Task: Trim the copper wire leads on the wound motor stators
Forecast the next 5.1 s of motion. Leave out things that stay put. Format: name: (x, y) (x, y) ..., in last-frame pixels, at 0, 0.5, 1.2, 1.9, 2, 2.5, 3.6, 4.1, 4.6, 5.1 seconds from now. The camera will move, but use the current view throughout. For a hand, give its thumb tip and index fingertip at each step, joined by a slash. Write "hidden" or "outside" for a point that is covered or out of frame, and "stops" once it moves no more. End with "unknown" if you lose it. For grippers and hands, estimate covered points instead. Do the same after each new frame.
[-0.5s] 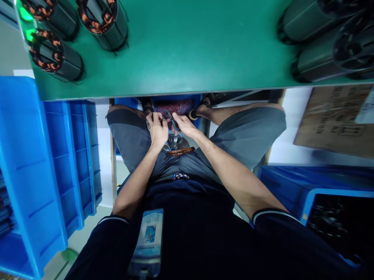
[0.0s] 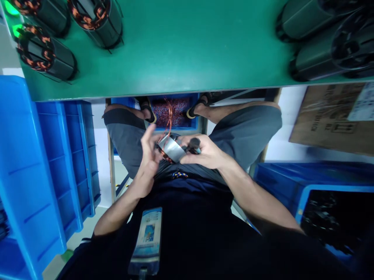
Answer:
copper-wound motor stator: (171, 149) (171, 157) (161, 164) (169, 164) (170, 164) (170, 164) (168, 133) (162, 151) (169, 161) (173, 161)
blue-handled wire cutters: (193, 147) (214, 159) (198, 173) (199, 166) (198, 167) (199, 171) (178, 128) (191, 153) (193, 162) (193, 161)
left hand: (161, 163)/(161, 130) (172, 167)/(175, 141) (164, 173)/(165, 146) (160, 160)/(171, 146) (163, 160)/(171, 147) (167, 167)/(172, 149) (167, 123)/(165, 124) (162, 145)/(158, 140) (165, 159)/(166, 155) (166, 149)/(166, 151)
right hand: (176, 162)/(181, 156) (183, 165)/(180, 157) (197, 175)/(178, 157) (195, 166)/(177, 147) (196, 167)/(178, 148) (197, 170)/(178, 150) (177, 133)/(171, 129) (188, 153)/(171, 131) (191, 161)/(172, 142) (190, 160)/(173, 140)

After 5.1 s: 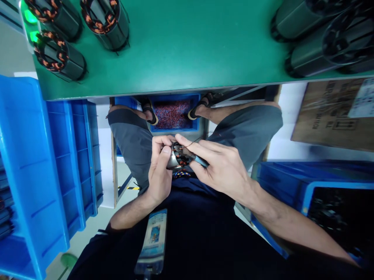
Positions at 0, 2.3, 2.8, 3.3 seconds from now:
copper-wound motor stator: (176, 156) (99, 61) stops
blue-handled wire cutters: (195, 158) outside stops

